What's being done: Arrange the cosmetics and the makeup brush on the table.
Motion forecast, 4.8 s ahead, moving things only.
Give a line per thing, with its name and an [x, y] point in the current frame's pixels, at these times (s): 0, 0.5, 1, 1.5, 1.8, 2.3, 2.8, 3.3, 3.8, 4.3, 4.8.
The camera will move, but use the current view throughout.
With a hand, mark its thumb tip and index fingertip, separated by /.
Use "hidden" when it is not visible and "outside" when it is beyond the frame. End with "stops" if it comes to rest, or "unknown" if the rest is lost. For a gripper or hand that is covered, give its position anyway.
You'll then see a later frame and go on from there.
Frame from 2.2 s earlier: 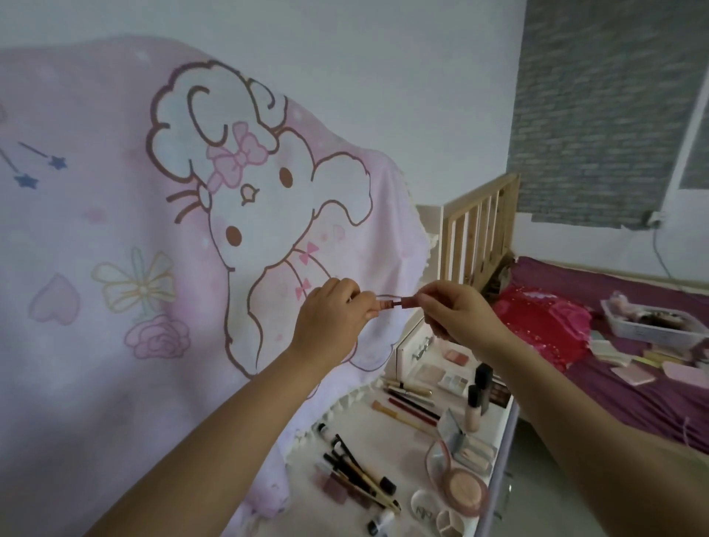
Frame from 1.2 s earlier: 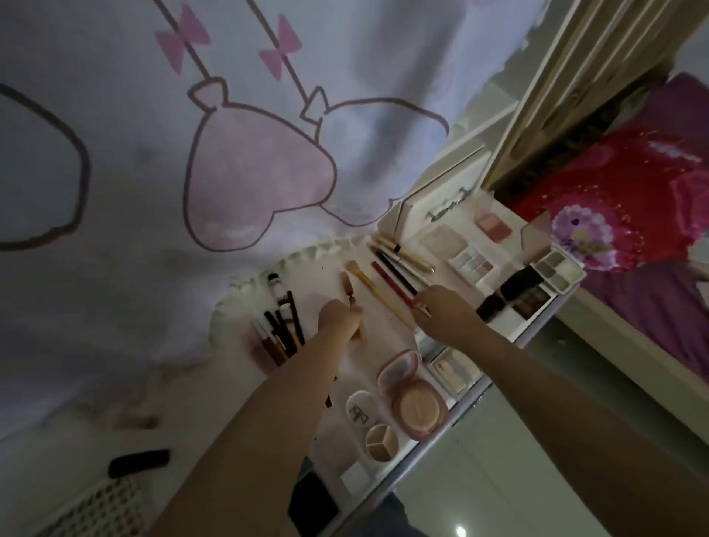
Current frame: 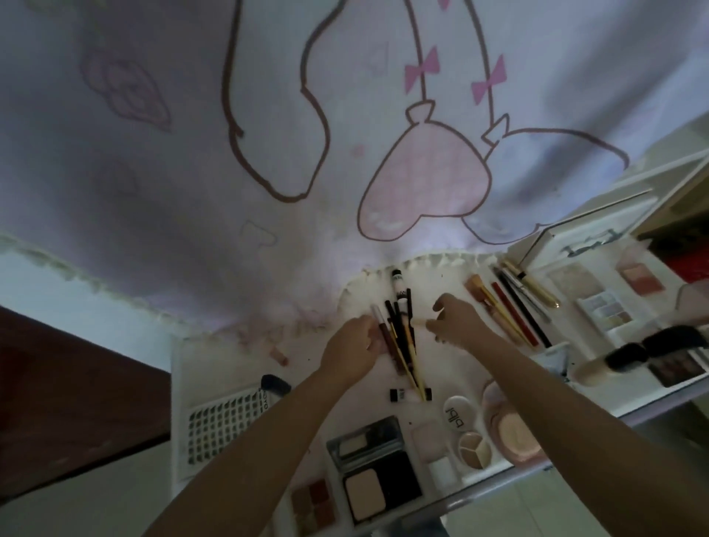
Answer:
beige concealer tube with black cap: [424, 323] [460, 233] [469, 158] [473, 67] [458, 61] outside outside [526, 84] [516, 117] [510, 222] [407, 303]
left hand: [376, 334]/[375, 321] [430, 207]/[445, 217] [460, 102]/[448, 165] [462, 103]/[430, 97] [446, 89]/[452, 43] [485, 60]/outside [446, 115]/[458, 31] [459, 153]/[457, 94] [442, 183]/[444, 127] [468, 248]/[449, 237] [415, 324]/[418, 326]
right hand: [422, 319]/[433, 316] [493, 176]/[494, 233] [519, 93]/[513, 133] [521, 58]/[517, 35] [509, 36]/[499, 95] [538, 60]/outside outside [567, 82]/[547, 116] [537, 143]/[545, 96] [528, 216]/[531, 171] [481, 321]/[480, 319]

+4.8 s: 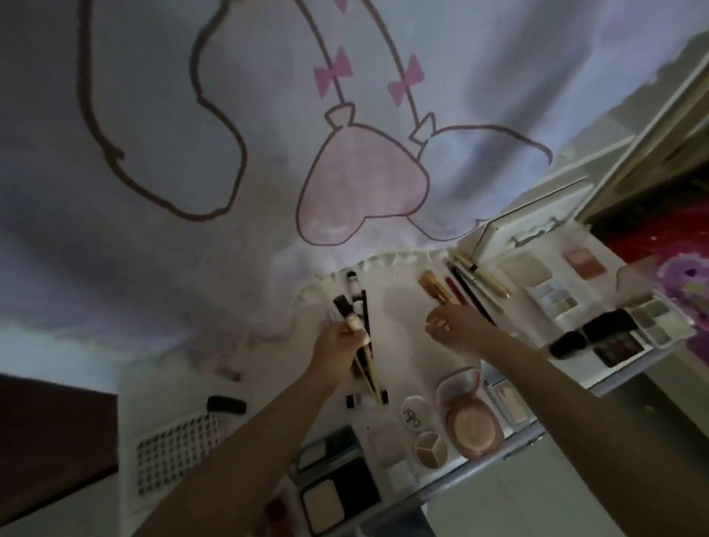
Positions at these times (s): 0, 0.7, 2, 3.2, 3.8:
beige concealer tube with black cap: [350, 317] [250, 380] [240, 376] stops
pink liquid blush bottle: [327, 351] [327, 351] [309, 298] [339, 195] [348, 217]
left hand: [362, 336]/[366, 338] [255, 383]/[259, 382] [289, 305]/[297, 303] [313, 211]/[321, 197] [315, 228]/[318, 216]
right hand: [425, 326]/[425, 323] [346, 363]/[337, 339] [322, 277]/[325, 292] [334, 143]/[328, 176] [364, 209]/[343, 213]

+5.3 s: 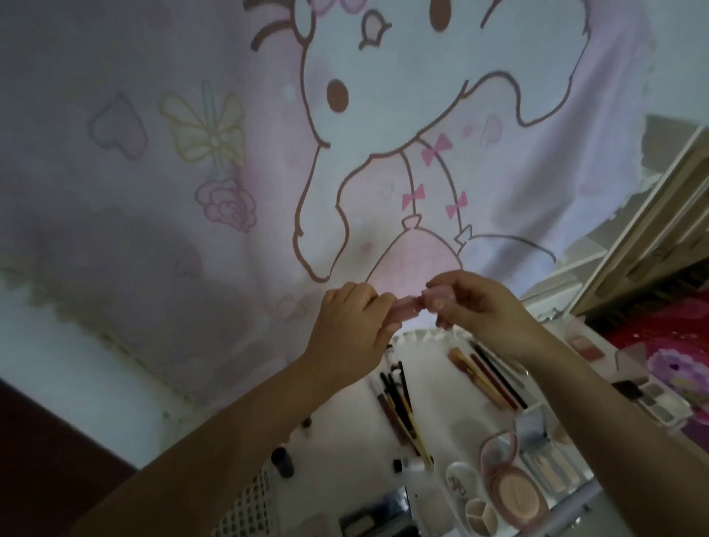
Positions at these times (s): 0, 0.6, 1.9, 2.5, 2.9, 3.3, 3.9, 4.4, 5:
pink liquid blush bottle: [418, 304] [346, 428] [302, 468] stops
small pale pink tube with black ends: [413, 464] [413, 464] [399, 475] [392, 433] [436, 396] [478, 362] [461, 336] [464, 336] [455, 340]
left hand: [391, 327]/[381, 319] [340, 445]/[335, 439] [301, 528]/[310, 518] [345, 467]/[343, 459] [424, 378]/[421, 381] [451, 325]/[458, 351] [452, 338]/[448, 324] [448, 332]/[446, 309] [428, 359]/[427, 337]
right hand: [427, 307]/[420, 293] [348, 455]/[331, 407] [400, 462]/[384, 454] [398, 423]/[396, 421] [444, 359]/[448, 400] [507, 335]/[505, 380] [477, 324]/[487, 327] [476, 341]/[482, 330] [472, 331]/[468, 344]

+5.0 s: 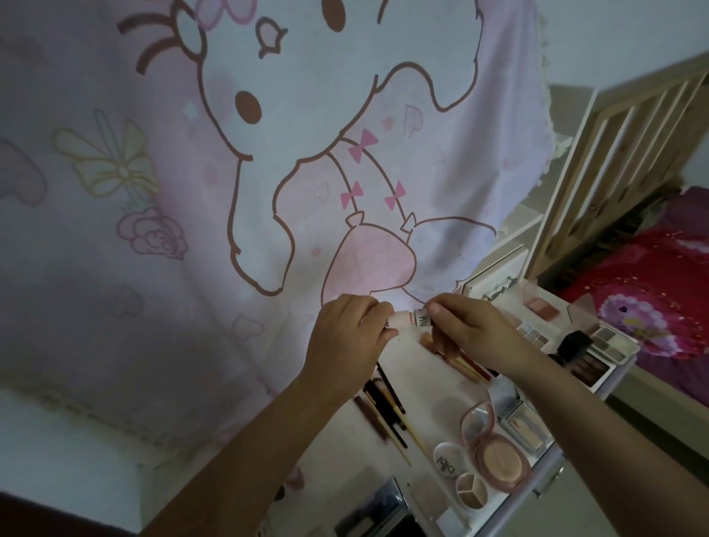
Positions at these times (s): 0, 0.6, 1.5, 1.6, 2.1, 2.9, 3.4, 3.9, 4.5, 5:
small pale pink tube with black ends: [404, 319] [394, 331] [308, 514] [292, 530] [274, 523] stops
dark red lip gloss with white cap: [369, 415] [369, 415] [369, 415] [369, 415] [369, 415] [369, 415] [359, 396] [406, 358] [407, 330] [408, 247]
left hand: [386, 342]/[381, 321] [384, 352]/[375, 339] [243, 507]/[239, 507] [234, 532]/[230, 525] outside [224, 514]/[209, 473] [281, 449]/[271, 411] [320, 407]/[313, 382] [389, 347]/[375, 325] [399, 245]/[367, 261]
right hand: [420, 307]/[416, 320] [407, 326]/[403, 319] [306, 505]/[303, 498] [296, 523]/[290, 519] [278, 521]/[269, 516] [326, 465]/[329, 446] [367, 423]/[368, 410] [407, 333]/[408, 351] [413, 294]/[408, 325] [410, 221]/[437, 258]

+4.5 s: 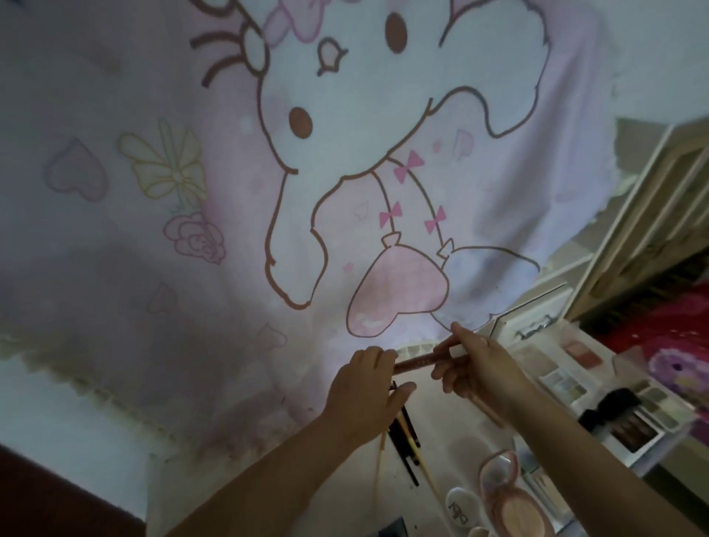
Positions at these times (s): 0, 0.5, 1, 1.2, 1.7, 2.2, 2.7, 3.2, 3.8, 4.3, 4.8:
dark red lip gloss with white cap: [433, 358] [446, 273] [460, 234] [469, 212] [458, 205] [450, 229] [452, 243] [449, 244] [445, 291] [444, 394] [461, 390]
left hand: [412, 374]/[401, 347] [437, 271]/[401, 283] [439, 228]/[421, 216] [424, 226]/[411, 210] [408, 229]/[396, 211] [399, 253]/[387, 232] [400, 273]/[390, 253] [397, 279]/[387, 258] [419, 300]/[402, 299] [450, 401]/[450, 416] [451, 402]/[448, 415]
right hand: [445, 322]/[437, 354] [453, 248]/[479, 292] [499, 218]/[495, 231] [511, 191]/[499, 191] [494, 207]/[489, 195] [478, 225]/[477, 196] [478, 226]/[479, 240] [480, 233]/[482, 240] [485, 281]/[484, 254] [484, 390]/[480, 394] [479, 383]/[488, 388]

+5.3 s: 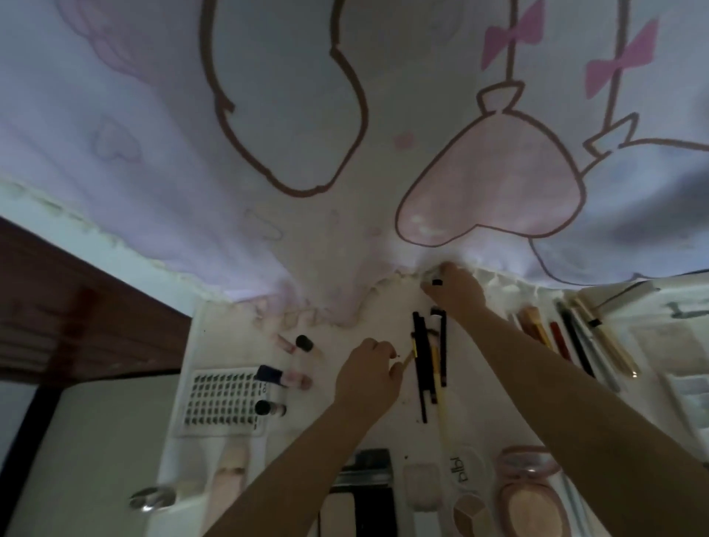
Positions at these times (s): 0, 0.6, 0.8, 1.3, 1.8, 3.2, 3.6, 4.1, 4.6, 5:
small pale pink tube with black ends: [436, 279] [409, 354] [425, 385] [376, 526] [384, 412] [346, 453] [367, 408] [334, 489] [383, 385] [372, 407]
thin black eyeliner pencil: [443, 349] [457, 362] [480, 359] stops
left hand: [397, 351]/[391, 340] [397, 409]/[391, 367] [417, 409]/[405, 384] outside [348, 458]/[322, 430] [350, 464]/[312, 487] [365, 412]/[355, 379] [346, 500]/[348, 528] [367, 410]/[359, 392] [348, 413]/[352, 390]
right hand: [424, 284]/[440, 272] [419, 327]/[422, 343] [443, 349]/[438, 381] [406, 485]/[385, 457] [399, 395]/[386, 421] [364, 387]/[370, 450] [384, 362]/[386, 423] [357, 427]/[335, 449] [400, 377]/[392, 392] [388, 390]/[398, 438]

